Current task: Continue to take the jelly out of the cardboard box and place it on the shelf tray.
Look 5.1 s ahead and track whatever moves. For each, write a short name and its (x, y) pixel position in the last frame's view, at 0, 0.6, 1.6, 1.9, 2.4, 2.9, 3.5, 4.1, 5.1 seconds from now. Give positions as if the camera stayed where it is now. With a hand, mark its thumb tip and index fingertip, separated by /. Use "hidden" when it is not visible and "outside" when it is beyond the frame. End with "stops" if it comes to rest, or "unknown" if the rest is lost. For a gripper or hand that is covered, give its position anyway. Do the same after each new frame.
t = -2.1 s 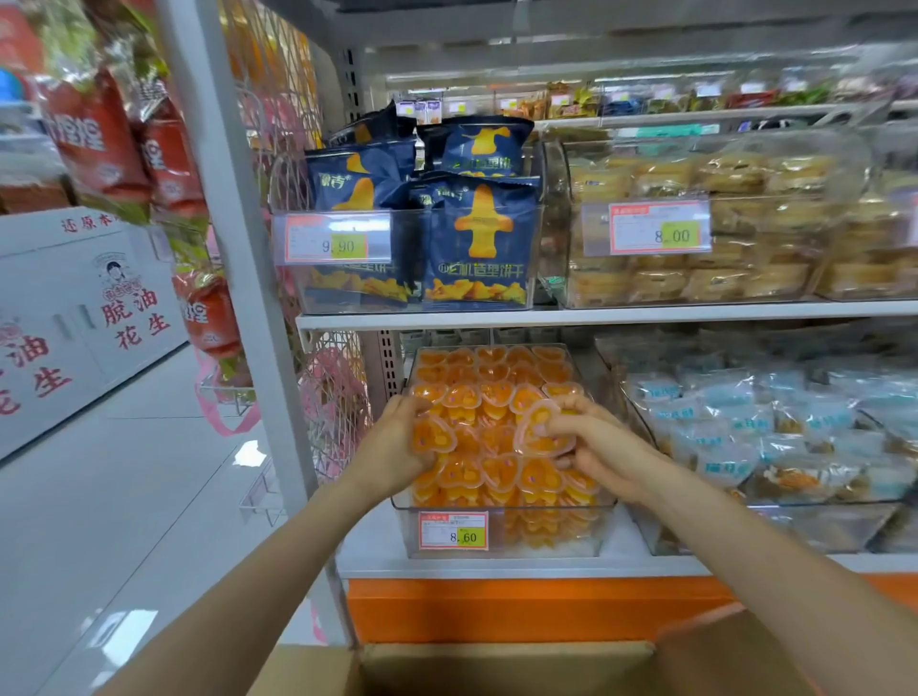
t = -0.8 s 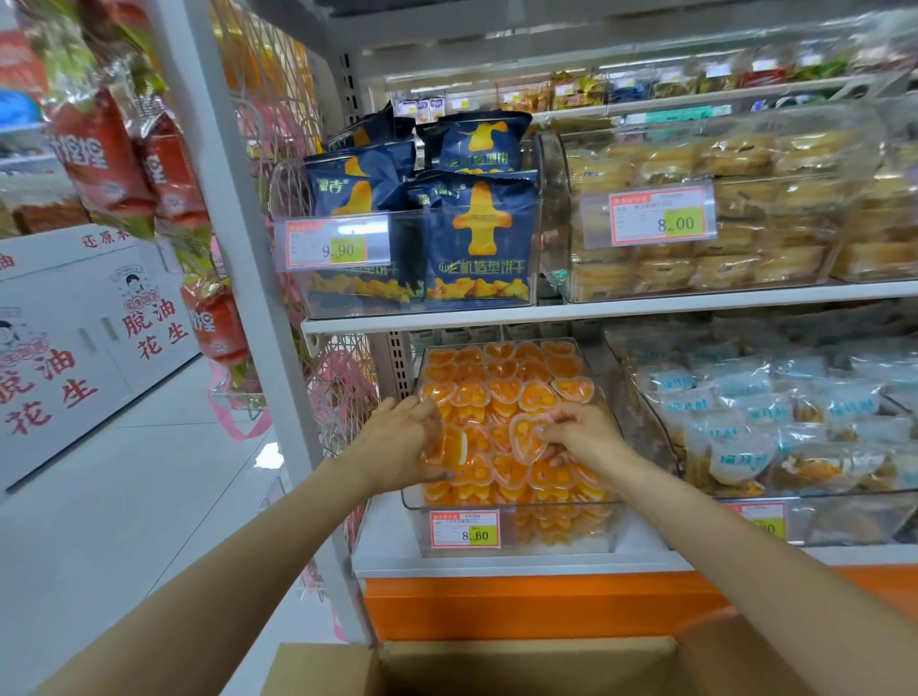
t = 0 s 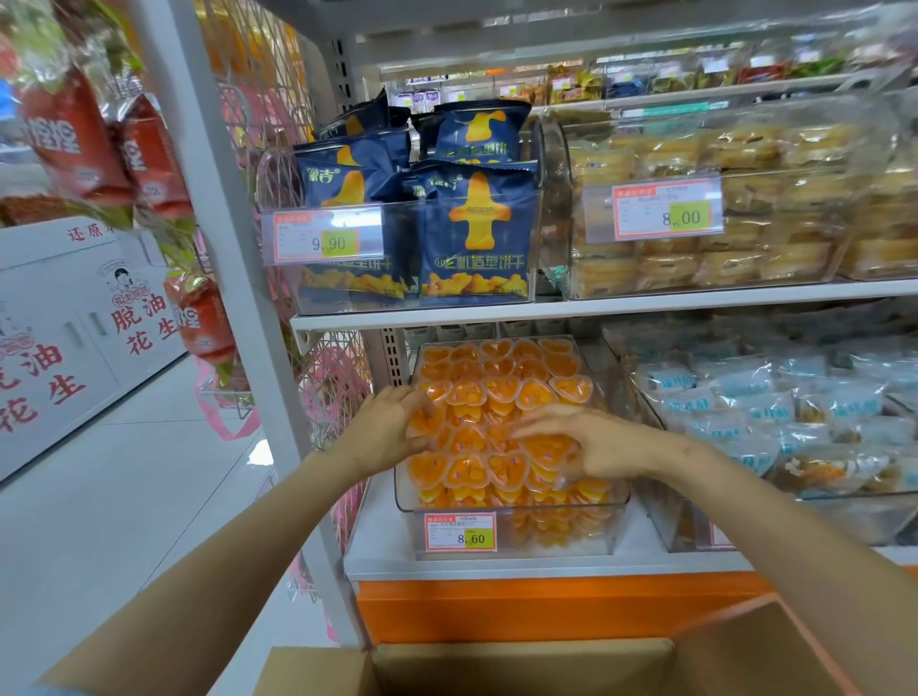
left hand: (440, 440)/(432, 409) (436, 440)/(433, 407) (438, 438)/(432, 408) (436, 508)/(434, 483) outside outside outside outside outside
right hand: (549, 483)/(501, 434) (457, 437)/(467, 385) (464, 438)/(469, 416) (496, 460)/(497, 444) outside outside outside outside outside

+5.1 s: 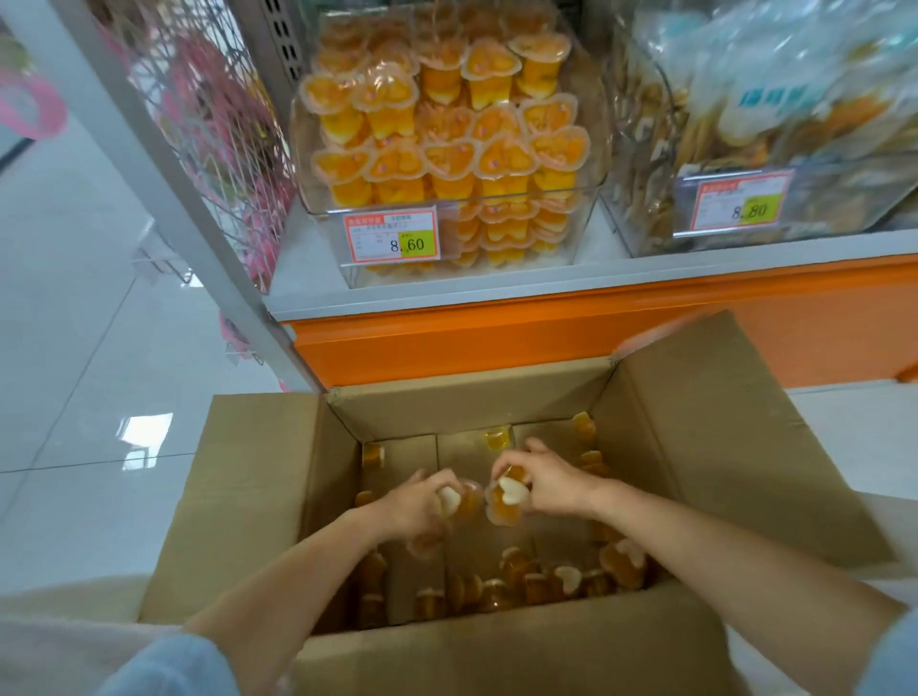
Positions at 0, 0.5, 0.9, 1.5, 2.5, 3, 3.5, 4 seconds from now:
orange heart-shaped jelly cup: (508, 495) (561, 244) (517, 78) (471, 122) (472, 104) (461, 77) (469, 25) (458, 58)
orange heart-shaped jelly cup: (442, 505) (377, 278) (362, 45) (331, 18) (299, 30) (284, 36) (310, 92) (328, 88)
orange heart-shaped jelly cup: (426, 541) (356, 359) (369, 129) (348, 102) (311, 92) (293, 87) (324, 135) (343, 130)
orange heart-shaped jelly cup: (462, 499) (441, 258) (413, 16) outside outside stops
left hand: (452, 530)/(467, 496) (421, 345)/(465, 255) (420, 98)/outside (398, 57)/outside (382, 32)/(354, 21) (333, 74)/outside (359, 107)/(328, 46) (374, 103)/(346, 45)
right hand: (509, 510)/(491, 480) (560, 300)/(518, 221) (518, 117)/(504, 56) (505, 75)/(508, 43) (452, 98)/(449, 59) (448, 118)/(454, 71) (481, 57)/(463, 16) (454, 63)/(462, 53)

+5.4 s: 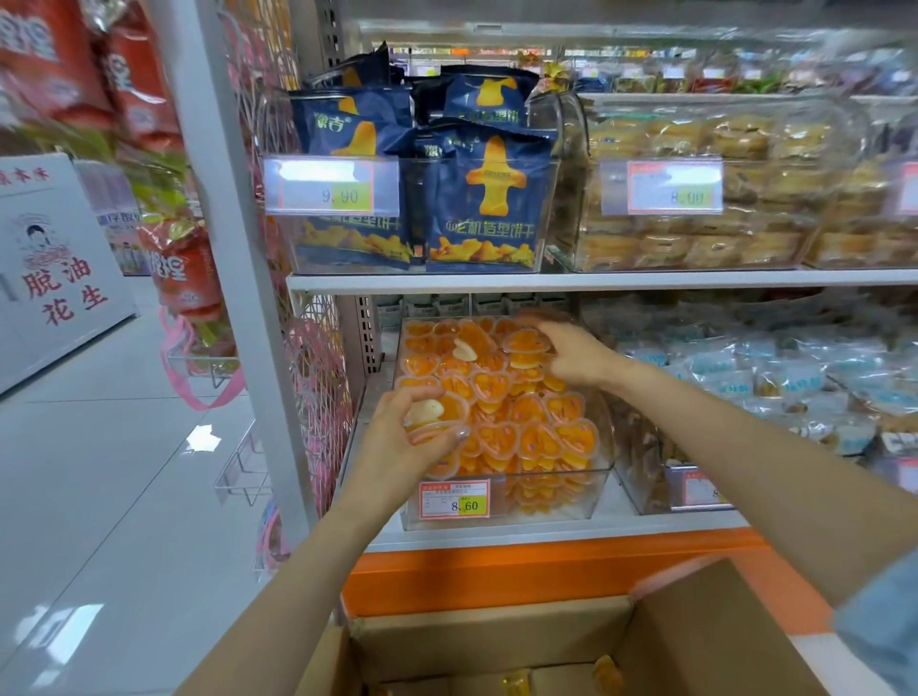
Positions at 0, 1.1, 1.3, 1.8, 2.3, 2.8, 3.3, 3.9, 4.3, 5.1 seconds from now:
orange heart-shaped jelly cup: (526, 409) (539, 402) (536, 399) (540, 389) (542, 398) (538, 399) (529, 394) stops
orange heart-shaped jelly cup: (432, 413) (450, 427) (448, 427) (450, 426) (451, 425) (458, 428) (461, 418) (498, 425) (559, 420) (584, 382)
orange heart-shaped jelly cup: (438, 438) (456, 454) (454, 453) (455, 452) (457, 455) (462, 454) (465, 451) (487, 464) (492, 448) (470, 429)
left hand: (465, 427)/(448, 389) (483, 439)/(468, 401) (479, 440)/(465, 402) (482, 441)/(466, 401) (485, 441)/(468, 402) (488, 443)/(475, 405) (479, 446)/(478, 393) (512, 462)/(509, 400) (513, 441)/(495, 422) (471, 432)/(467, 415)
right hand: (525, 365)/(510, 327) (508, 420)/(538, 378) (511, 415)/(525, 386) (531, 421)/(525, 364) (530, 420)/(543, 385) (542, 426)/(533, 399) (534, 408)/(543, 407) (545, 399)/(527, 379) (559, 425)/(545, 388) (571, 412)/(556, 378)

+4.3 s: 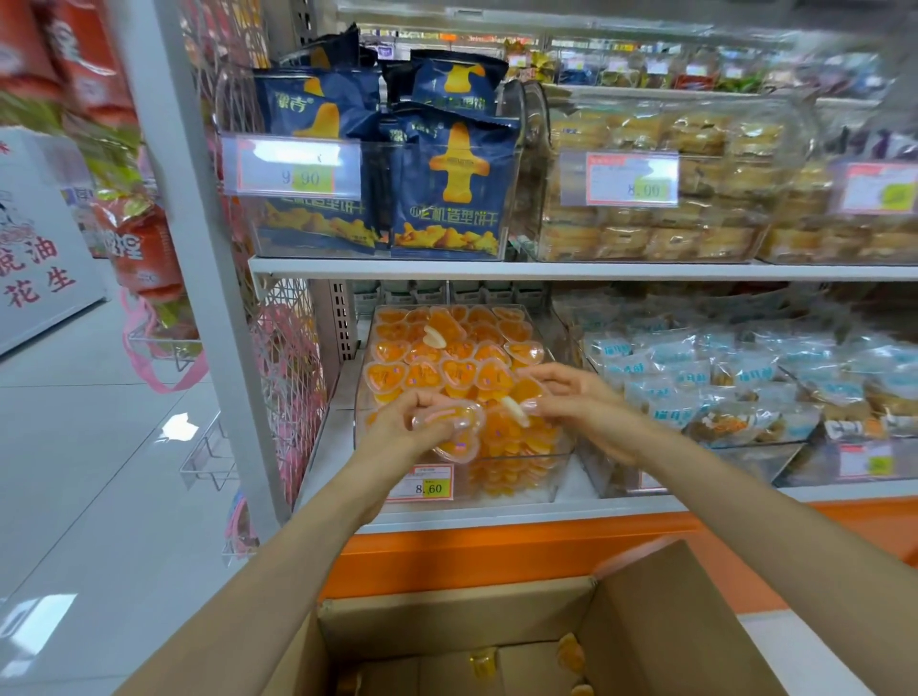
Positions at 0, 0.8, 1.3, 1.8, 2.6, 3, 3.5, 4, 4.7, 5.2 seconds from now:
orange heart-shaped jelly cup: (521, 406) (547, 370) (535, 401) (539, 367) hidden hidden hidden hidden hidden hidden
orange heart-shaped jelly cup: (453, 432) (433, 414) (428, 411) (437, 413) (471, 432) (492, 438) (539, 386) (543, 401) stops
orange heart-shaped jelly cup: (443, 332) (443, 332) (443, 332) (443, 332) (443, 332) (443, 332) (441, 322) (441, 315) (485, 406) (500, 416)
left hand: (473, 425)/(457, 407) (432, 416)/(430, 400) (431, 411)/(429, 392) (437, 415)/(428, 392) (473, 419)/(473, 414) (502, 431)/(492, 428) (461, 330)/(432, 330) (461, 328)/(435, 306) (497, 429)/(492, 387) (510, 440)/(494, 383)
right hand: (520, 410)/(509, 374) (535, 398)/(521, 366) (526, 428)/(508, 392) (523, 394)/(526, 341) (491, 452)/(464, 394) (494, 482)/(469, 401) (530, 413)/(541, 354) (533, 420)/(537, 370) (547, 437)/(564, 411) (541, 418)/(530, 374)

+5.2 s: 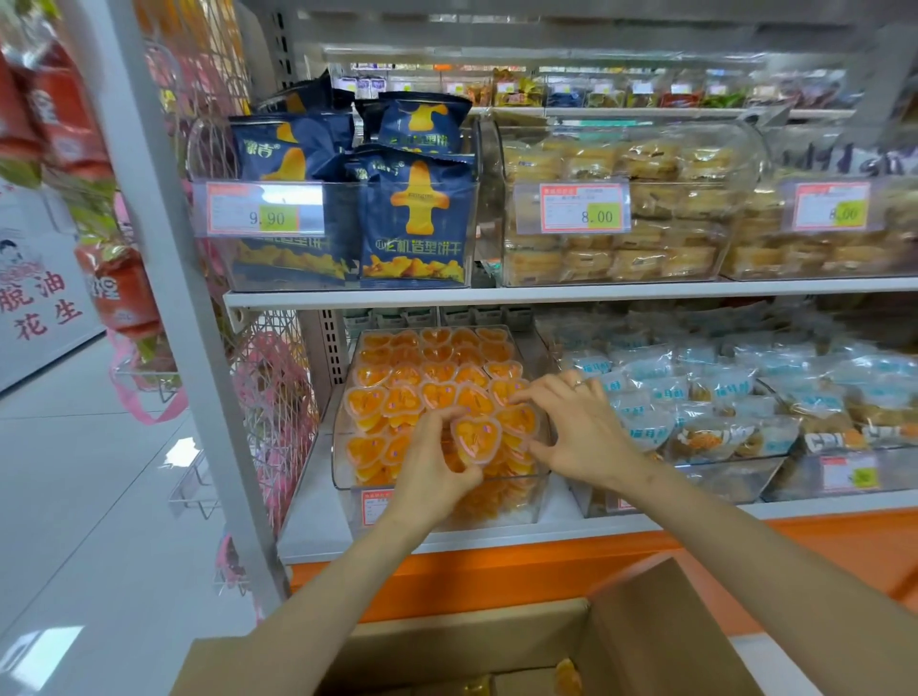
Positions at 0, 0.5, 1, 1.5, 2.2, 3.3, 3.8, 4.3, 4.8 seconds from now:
orange heart-shaped jelly cup: (475, 438) (472, 435) (492, 423) (518, 420) (514, 418) (520, 420) (519, 415) (519, 415) hidden
left hand: (484, 462)/(467, 405) (463, 430)/(475, 413) (444, 436)/(452, 414) (479, 445)/(471, 414) (484, 436)/(480, 406) (526, 435)/(506, 394) (503, 458)/(500, 437) outside outside
right hand: (515, 439)/(504, 395) (485, 452)/(479, 412) (473, 451)/(476, 391) (505, 442)/(505, 391) (526, 439)/(530, 420) (513, 441)/(512, 377) (526, 427)/(519, 387) outside outside

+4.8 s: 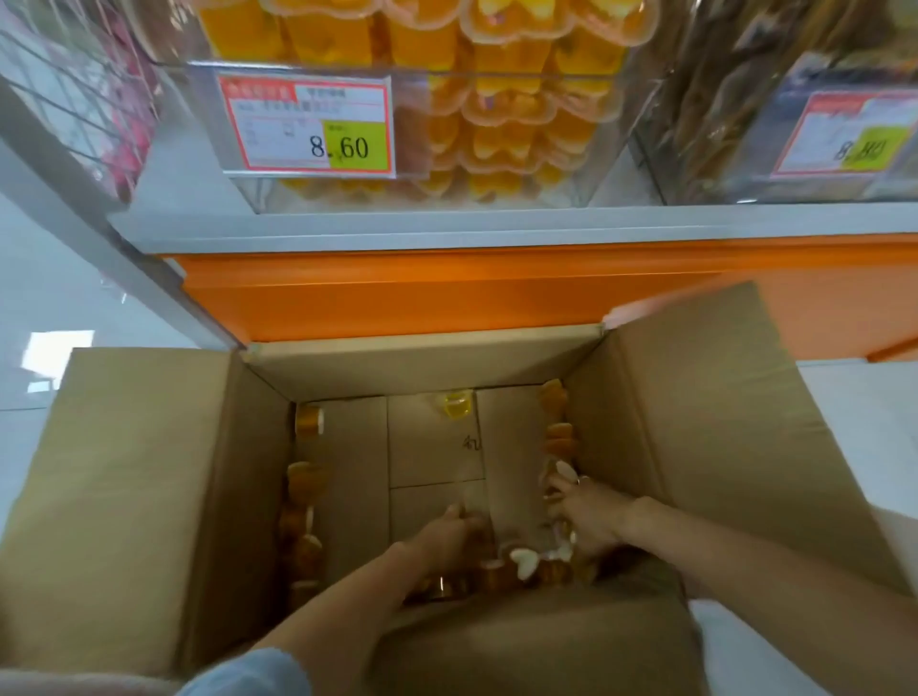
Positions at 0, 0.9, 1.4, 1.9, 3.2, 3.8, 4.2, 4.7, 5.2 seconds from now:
left hand: (484, 565)/(489, 537) outside outside outside outside outside outside outside outside
right hand: (564, 555)/(538, 511) outside outside outside unknown

